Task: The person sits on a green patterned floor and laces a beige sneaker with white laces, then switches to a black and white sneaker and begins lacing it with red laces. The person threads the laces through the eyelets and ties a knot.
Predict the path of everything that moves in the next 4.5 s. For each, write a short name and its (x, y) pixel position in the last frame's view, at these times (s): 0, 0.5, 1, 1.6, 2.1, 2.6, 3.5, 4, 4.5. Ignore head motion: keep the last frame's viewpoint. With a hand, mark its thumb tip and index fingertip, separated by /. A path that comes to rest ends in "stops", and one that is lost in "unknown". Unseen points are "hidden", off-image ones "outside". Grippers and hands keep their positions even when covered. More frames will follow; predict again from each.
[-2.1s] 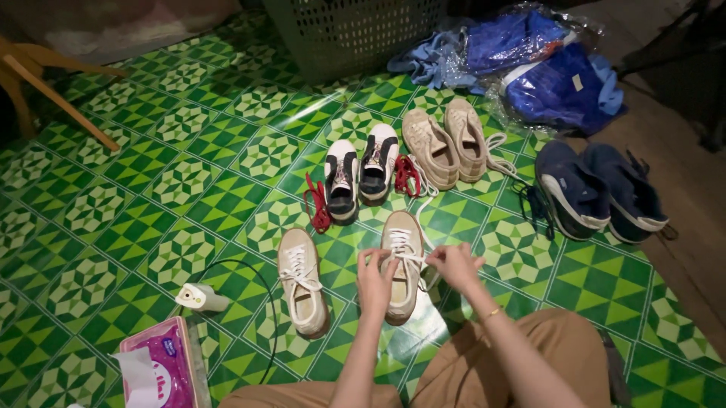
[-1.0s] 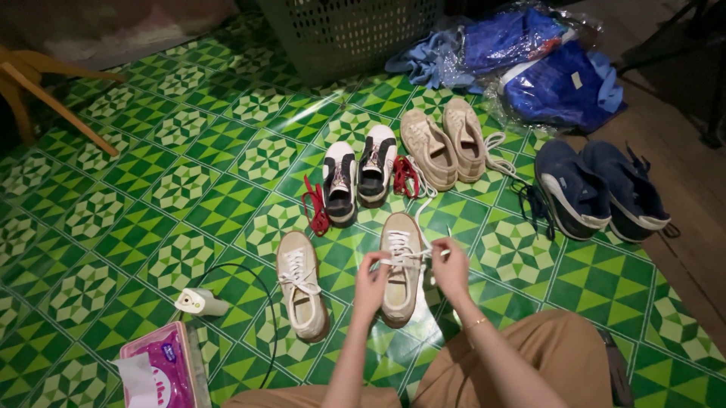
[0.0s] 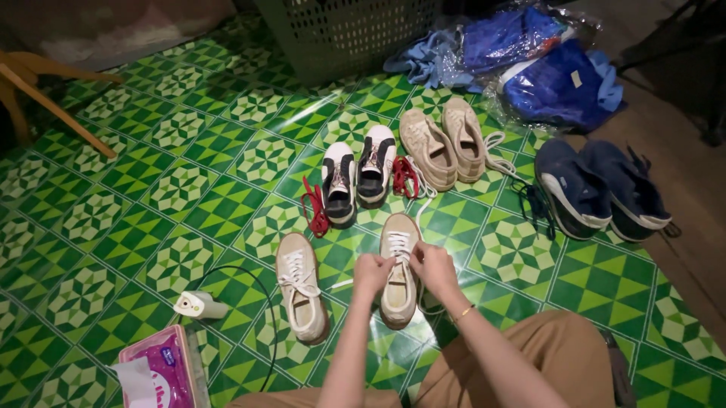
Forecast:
beige sneaker: (398, 271) (397, 268) (396, 269) (397, 271) (399, 271) (394, 258) (391, 250) (395, 262) (397, 262)
white shoelace: (398, 253) (395, 253) (393, 254) (395, 250) (396, 248) (393, 246) (389, 241) (392, 245) (395, 248)
left hand: (394, 260)/(386, 265) (373, 258)/(381, 262) (365, 263)/(375, 263) (393, 277)/(395, 251) (388, 276)/(390, 251) (390, 274)/(376, 251) (385, 270)/(373, 248) (391, 269)/(381, 252) (379, 252)/(374, 249)
right hand: (411, 256)/(416, 256) (400, 272)/(417, 264) (409, 267)/(418, 264) (404, 273)/(414, 254) (407, 275)/(405, 253) (411, 269)/(416, 257) (408, 264)/(413, 252) (402, 267)/(414, 255) (415, 248)/(416, 251)

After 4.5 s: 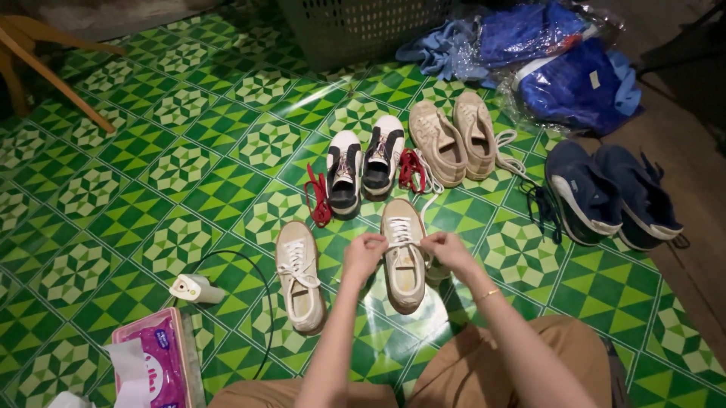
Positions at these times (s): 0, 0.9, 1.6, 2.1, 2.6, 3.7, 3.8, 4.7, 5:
left hand: (385, 244)/(380, 240) (371, 250)/(369, 249) (404, 254)/(402, 252) (413, 256)/(408, 251) (413, 254)/(410, 250) (413, 253)/(410, 248) (413, 252)/(410, 248) (407, 252)/(407, 250) (404, 247)/(397, 246)
right hand: (421, 242)/(422, 245) (482, 250)/(480, 243) (491, 256)/(503, 254) (423, 242)/(424, 240) (419, 240)/(423, 239) (423, 240)/(428, 241) (423, 240)/(428, 240) (412, 250)/(422, 254) (415, 248)/(423, 251)

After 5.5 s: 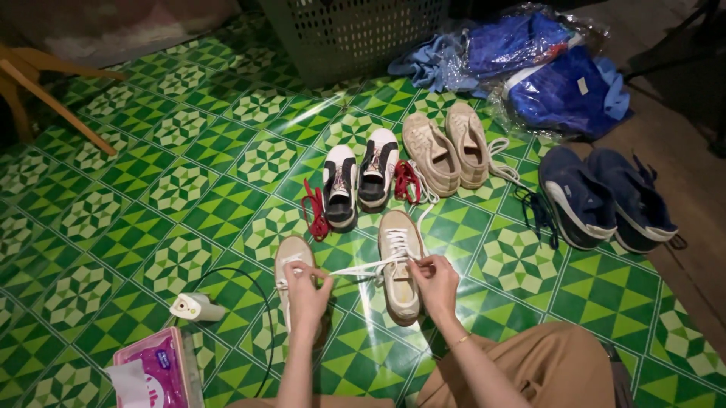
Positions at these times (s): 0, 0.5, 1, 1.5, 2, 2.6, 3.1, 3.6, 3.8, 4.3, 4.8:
left hand: (330, 279)/(323, 279) (384, 268)/(385, 259) (392, 264)/(390, 258) (391, 267)/(389, 261) (389, 268)/(385, 263) (393, 268)/(387, 261) (391, 269)/(384, 270) (382, 272)/(382, 275) (375, 272)/(374, 277) (360, 275)/(362, 278) (329, 265)/(328, 271)
right hand: (409, 263)/(420, 262) (417, 251)/(418, 251) (422, 243)/(421, 241) (419, 248)/(424, 238) (425, 244)/(422, 242) (410, 254)/(418, 266) (412, 256)/(416, 258) (418, 254)/(417, 257) (417, 254)/(420, 256) (408, 267)/(418, 266) (417, 266)/(426, 265)

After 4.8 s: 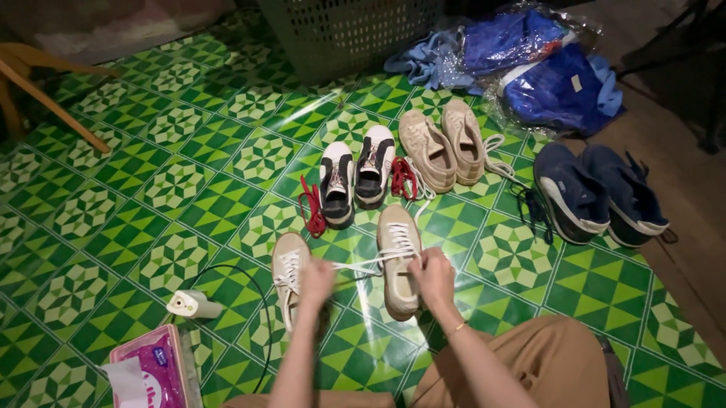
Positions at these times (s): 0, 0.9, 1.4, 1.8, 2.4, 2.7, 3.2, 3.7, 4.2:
left hand: (326, 263)/(324, 269) (377, 260)/(375, 260) (372, 248)/(371, 247) (457, 261)/(462, 250) (371, 261)/(375, 254) (377, 255)/(373, 250) (384, 269)/(379, 266) (374, 261)/(379, 266) (397, 281)/(393, 281)
right hand: (414, 262)/(423, 262) (408, 259)/(413, 256) (404, 260)/(410, 257) (419, 252)/(423, 249) (401, 265)/(403, 254) (404, 267)/(403, 255) (405, 265)/(404, 254) (410, 259)/(422, 247) (411, 260)/(422, 251)

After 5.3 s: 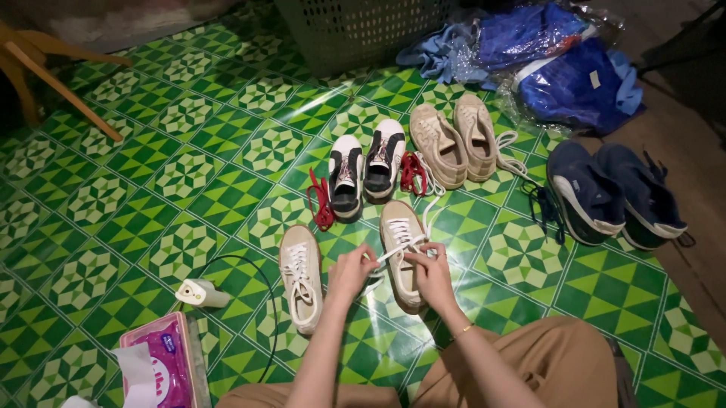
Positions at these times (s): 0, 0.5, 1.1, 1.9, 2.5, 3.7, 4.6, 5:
left hand: (378, 264)/(371, 259) (392, 256)/(389, 252) (378, 270)/(382, 264) (404, 266)/(397, 249) (405, 265)/(404, 254) (408, 252)/(407, 246) (409, 252)/(405, 247) (406, 251)/(401, 247)
right hand: (419, 263)/(407, 257) (419, 265)/(406, 258) (420, 265)/(406, 258) (423, 256)/(433, 247) (422, 257)/(431, 252) (416, 263)/(418, 252) (415, 260)/(420, 243) (410, 257)/(416, 236)

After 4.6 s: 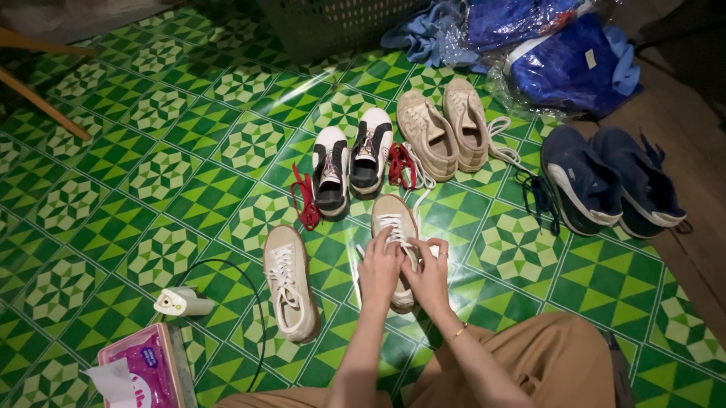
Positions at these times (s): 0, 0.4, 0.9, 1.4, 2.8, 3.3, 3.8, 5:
left hand: (399, 251)/(395, 246) (396, 251)/(391, 246) (400, 254)/(394, 246) (397, 249)/(396, 247) (385, 247)/(382, 246) (374, 250)/(377, 246) (363, 271)/(371, 257) (319, 264)/(315, 227)
right hand: (405, 260)/(410, 242) (401, 257)/(406, 234) (409, 258)/(406, 239) (409, 259)/(405, 239) (409, 259)/(405, 239) (409, 259)/(404, 239) (408, 260)/(405, 239) (397, 262)/(394, 253)

